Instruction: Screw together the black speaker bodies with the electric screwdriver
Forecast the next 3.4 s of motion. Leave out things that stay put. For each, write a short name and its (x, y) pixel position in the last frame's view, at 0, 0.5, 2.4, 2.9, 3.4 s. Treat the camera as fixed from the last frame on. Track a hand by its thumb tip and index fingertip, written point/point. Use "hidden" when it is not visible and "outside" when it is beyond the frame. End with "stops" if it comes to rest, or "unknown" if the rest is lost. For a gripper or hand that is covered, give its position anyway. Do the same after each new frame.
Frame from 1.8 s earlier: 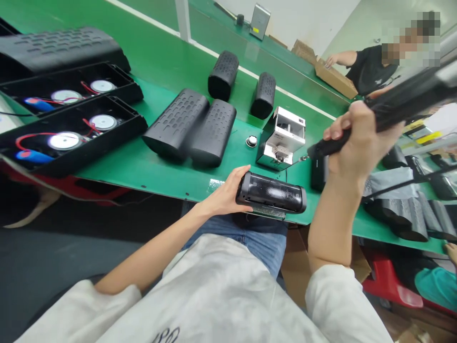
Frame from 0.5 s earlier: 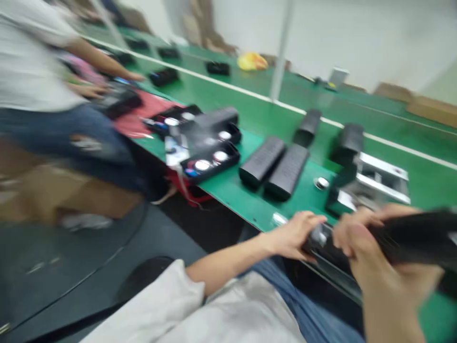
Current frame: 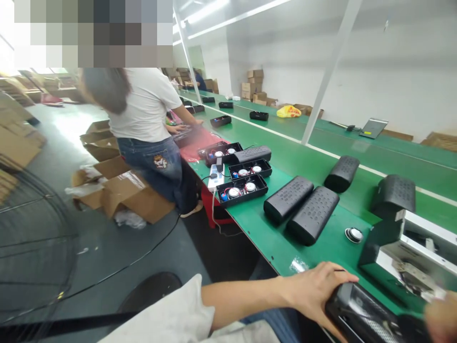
black speaker body with grille: (364, 316) (397, 334) (398, 335) (385, 324) (387, 324)
left hand: outside/(362, 279) (350, 342)/(358, 267) (351, 334)/(359, 268) (354, 337)/(365, 273) (351, 336)/(364, 274)

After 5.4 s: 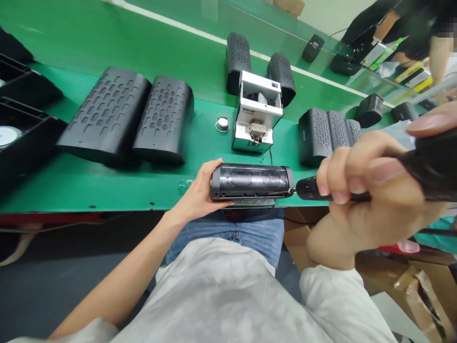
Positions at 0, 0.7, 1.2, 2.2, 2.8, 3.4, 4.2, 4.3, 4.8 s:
black electric screwdriver: hidden (352, 170) (394, 38) (456, 153) (450, 167) (381, 163) outside (360, 194) (311, 188)
black speaker body with grille: (251, 182) (252, 183) (252, 183) (249, 182) (248, 181) (239, 180) (224, 100) (220, 83) (205, 2)
left hand: (233, 202)/(221, 160) (233, 204)/(224, 162) (231, 202)/(223, 161) (231, 200)/(222, 160) (232, 200)/(221, 160) (224, 190)/(214, 157) unknown

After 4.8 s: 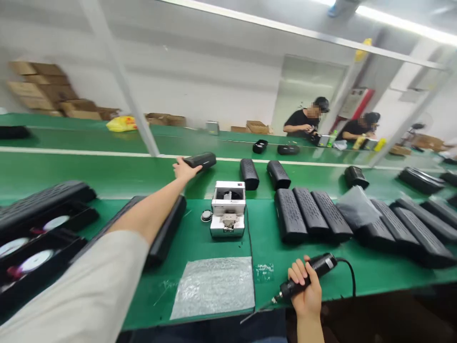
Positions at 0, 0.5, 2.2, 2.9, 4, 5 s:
black electric screwdriver: (306, 277) (314, 277) (366, 320) (284, 205) (183, 211) (173, 204)
black speaker body with grille: (199, 162) (207, 171) (217, 176) stops
black speaker body with grille: (248, 173) (248, 173) (249, 252) (228, 285) stops
left hand: (221, 162)/(207, 151) (205, 170)/(199, 166) (227, 282)/(235, 232) (204, 310)/(200, 250) (206, 324)/(195, 252) (207, 321)/(201, 257)
right hand: (307, 264)/(307, 264) (311, 263)/(312, 263) (376, 321)/(361, 301) (272, 191)/(281, 186) (182, 190)/(166, 187) (139, 228)/(167, 220)

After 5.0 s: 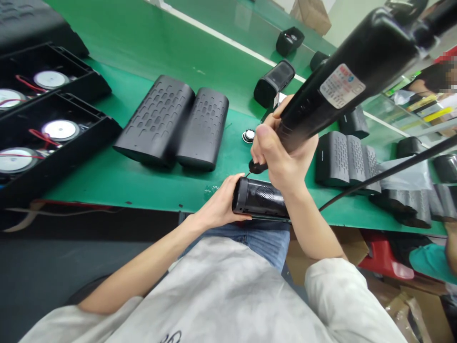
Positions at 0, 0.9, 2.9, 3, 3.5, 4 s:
black electric screwdriver: (325, 97) (398, 78) (351, 108) outside (393, 94) (386, 110)
left hand: (251, 218)/(248, 174) (250, 217)/(246, 172) (246, 208)/(243, 173) (248, 213)/(244, 175) (250, 216)/(244, 175) (250, 216)/(245, 175)
right hand: (254, 124)/(268, 125) (362, 59)/(373, 69) (287, 121)/(305, 109) (410, 103)/(456, 87) (364, 76)/(390, 74) (366, 92)/(389, 85)

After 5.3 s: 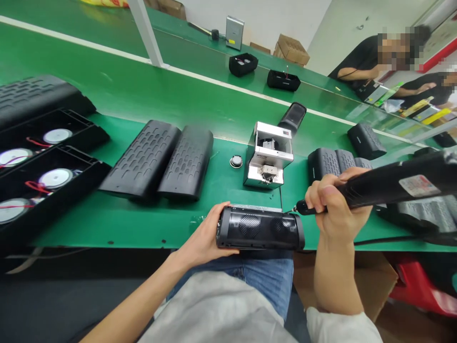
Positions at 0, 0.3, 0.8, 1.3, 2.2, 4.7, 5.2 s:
black electric screwdriver: (368, 189) (394, 179) (359, 110) (409, 185) (369, 150) hidden hidden
black speaker body with grille: (260, 230) (260, 230) (258, 228) (257, 229) hidden (250, 231) (250, 231)
right hand: (317, 184)/(339, 184) (373, 156)/(385, 143) (317, 103)/(334, 107) (388, 150)/(417, 137) (321, 166)/(337, 156) unknown

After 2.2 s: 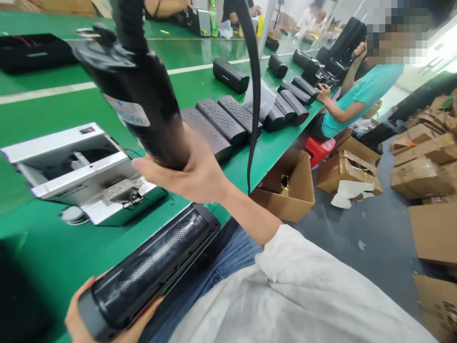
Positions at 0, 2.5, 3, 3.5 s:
black speaker body with grille: hidden (169, 266) (171, 265) (166, 256)

